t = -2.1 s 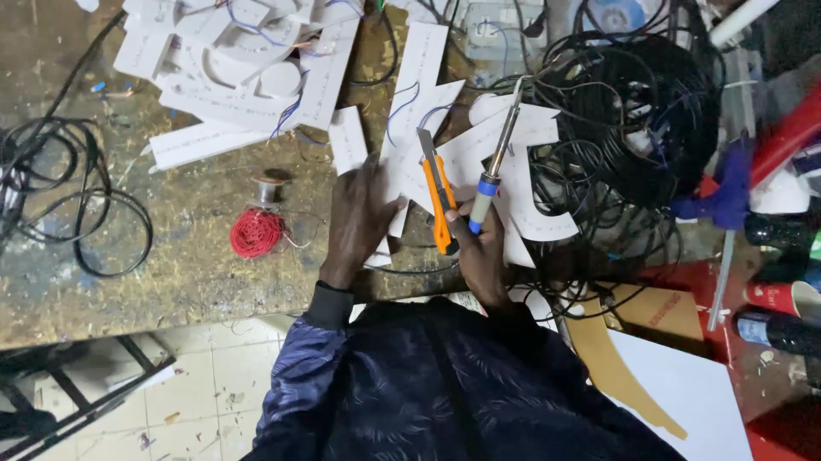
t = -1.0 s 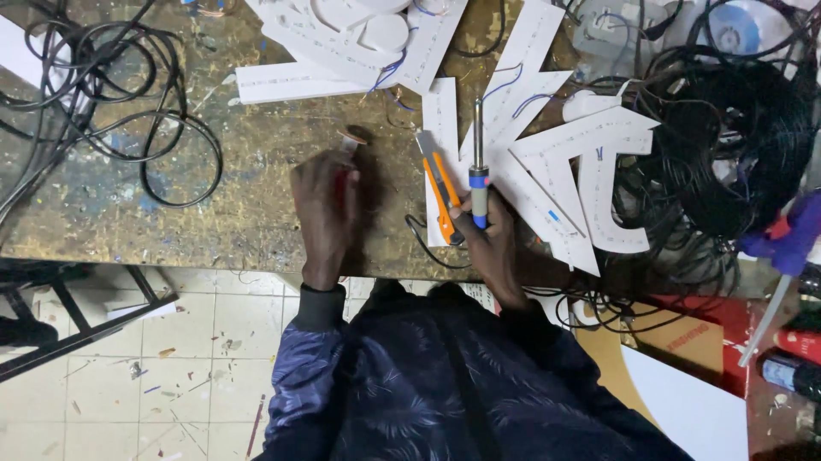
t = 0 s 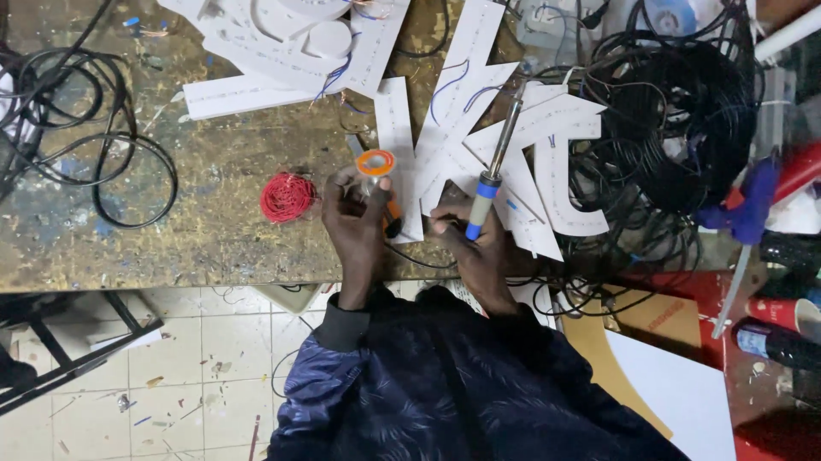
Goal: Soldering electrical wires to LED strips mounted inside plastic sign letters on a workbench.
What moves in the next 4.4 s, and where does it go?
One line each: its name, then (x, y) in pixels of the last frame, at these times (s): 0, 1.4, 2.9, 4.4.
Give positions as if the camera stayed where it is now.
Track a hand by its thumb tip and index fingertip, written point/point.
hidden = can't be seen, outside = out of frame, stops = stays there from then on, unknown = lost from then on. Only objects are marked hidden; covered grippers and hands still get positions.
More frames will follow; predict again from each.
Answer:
soldering iron with blue and grey handle: (490, 179) (484, 167) (544, 124) (611, 183)
small solder spool: (373, 172) (385, 140) stops
white letter K with blue wires: (443, 143) (443, 143) (443, 143) (461, 129)
left hand: (383, 179)/(358, 166) (414, 195)/(418, 193) (386, 173)/(389, 166) (456, 175)/(453, 177)
right hand: (434, 223)/(438, 219) (435, 193)/(449, 200) (565, 166)/(547, 147) (661, 242)/(644, 206)

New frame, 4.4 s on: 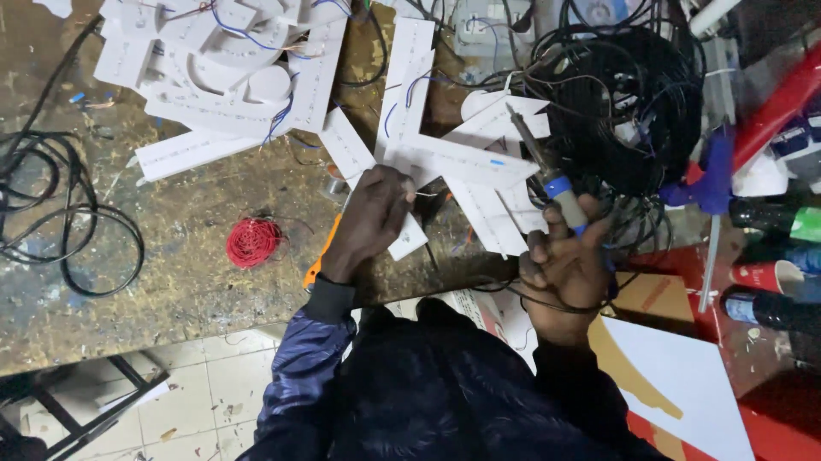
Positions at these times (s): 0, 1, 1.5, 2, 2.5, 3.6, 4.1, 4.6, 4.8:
soldering iron with blue and grey handle: (553, 182) (471, 141) (472, 141) (516, 184) (505, 177) stops
left hand: (409, 194)/(407, 196) (342, 177)/(347, 178) (315, 157)/(324, 155) (413, 183)/(416, 178) (416, 182)/(418, 178) stops
right hand: (610, 233)/(587, 200) (486, 171)/(481, 146) (488, 174)/(483, 149) (564, 189)/(546, 184) (543, 174)/(527, 176) (541, 176)/(522, 175) (545, 177)/(528, 176) (544, 174)/(533, 173) (537, 174)/(525, 178)

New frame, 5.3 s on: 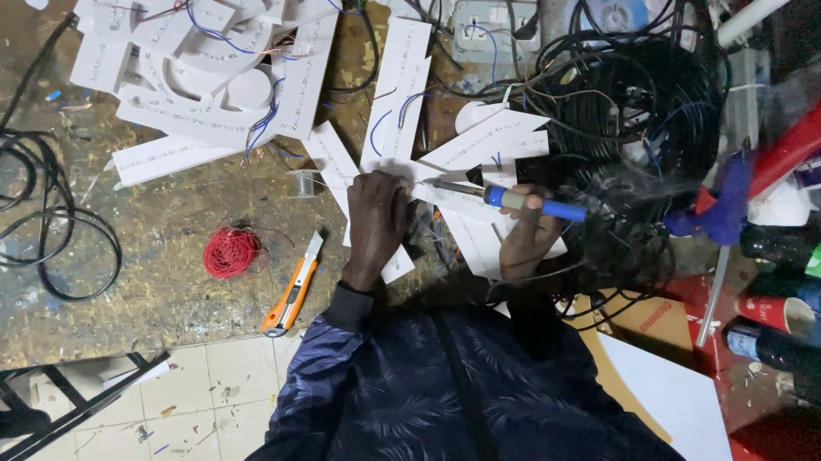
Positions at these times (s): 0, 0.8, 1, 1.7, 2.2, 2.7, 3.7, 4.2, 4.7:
soldering iron with blue and grey handle: (495, 196) (466, 196) (458, 193) stops
left hand: (404, 193)/(407, 187) (369, 206)/(369, 199) (365, 205)/(368, 200) (369, 205)/(371, 196) (368, 204)/(371, 199) (370, 202)/(371, 198) stops
right hand: (536, 198)/(516, 193) (509, 198)/(489, 191) (500, 195)/(480, 186) stops

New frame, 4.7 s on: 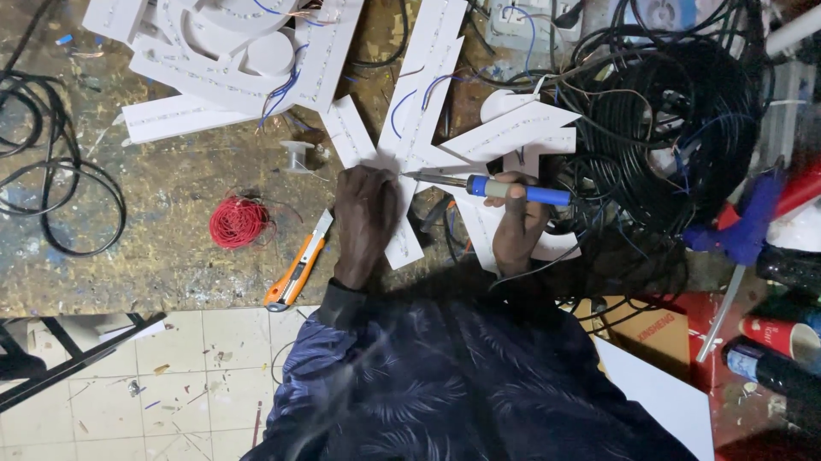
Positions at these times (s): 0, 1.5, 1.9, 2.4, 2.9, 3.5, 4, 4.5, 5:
soldering iron with blue and grey handle: (477, 186) (554, 163) (517, 153) (424, 182) (388, 191) (324, 181) (395, 169) (423, 163) (437, 145)
coil of red wire: (239, 222) (239, 222) (239, 222) (239, 222) (213, 227) (228, 241) (234, 229) (262, 231) (279, 221)
left hand: (391, 182)/(393, 181) (326, 175)/(333, 171) (311, 192)/(304, 183) (272, 234)/(272, 221) (260, 226)/(264, 219) (297, 242)/(290, 242) (321, 241)/(306, 211) (389, 214)/(394, 207) (414, 201)/(422, 194)
right hand: (521, 190)/(501, 181) (598, 158)/(573, 161) (544, 192)/(543, 173) (433, 235)/(433, 209) (386, 251)/(380, 236) (320, 234)/(313, 241) (376, 217)/(374, 227) (414, 213)/(412, 210) (430, 194)/(433, 188)

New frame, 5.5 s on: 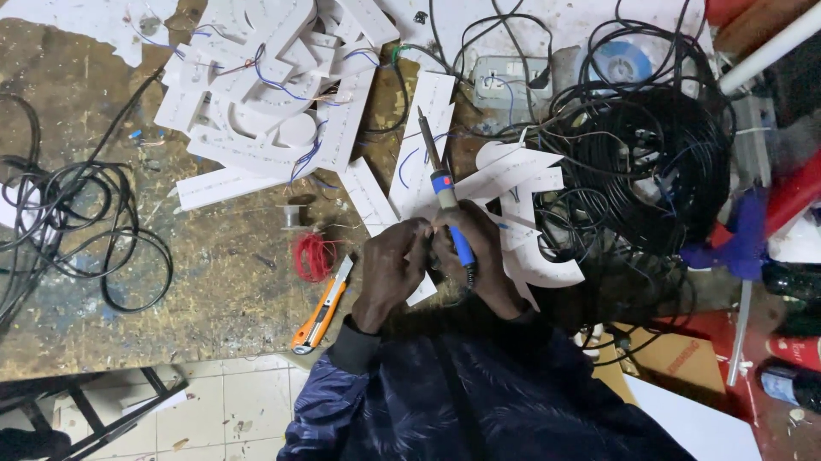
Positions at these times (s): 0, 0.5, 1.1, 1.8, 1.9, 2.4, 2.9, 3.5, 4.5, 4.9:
soldering iron with blue and grey handle: (441, 181) (509, 152) (494, 200) (515, 237) (513, 237) (513, 238) (511, 237) (508, 235) (514, 232) (544, 217)
coil of red wire: (313, 257) (333, 258) (337, 253) stops
left hand: (427, 230)/(430, 229) (403, 241)/(410, 240) (425, 219)/(428, 217) (435, 214)/(439, 215) stops
right hand: (467, 198)/(467, 196) (491, 190)/(491, 194) (506, 233)/(506, 212) (554, 243)/(540, 237) (553, 242)/(540, 237) (556, 245)/(542, 239) (551, 244)/(536, 237) (552, 242)/(536, 236) (556, 240)/(544, 232) (584, 221)/(566, 217)

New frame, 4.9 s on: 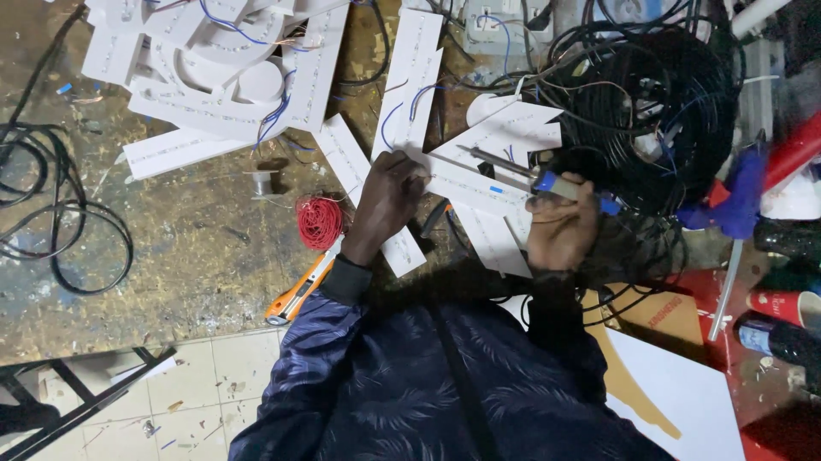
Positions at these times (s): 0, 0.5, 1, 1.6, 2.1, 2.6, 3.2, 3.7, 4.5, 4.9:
soldering iron with blue and grey handle: (544, 181) (541, 151) (519, 154) (498, 152) (477, 149) (470, 147) (434, 127) (419, 128) (426, 126) (476, 122)
left hand: (421, 179)/(427, 177) (424, 181)/(428, 180) (419, 181)/(426, 180) (394, 197)/(392, 189) stops
right hand: (587, 184)/(567, 180) (558, 189)/(560, 169) (537, 192)/(534, 166) (487, 197)/(478, 199) (451, 194)/(454, 201) (447, 194)/(444, 198) (409, 186)/(414, 189) (394, 184)/(397, 181) (406, 181)/(403, 177) (446, 176)/(442, 176)

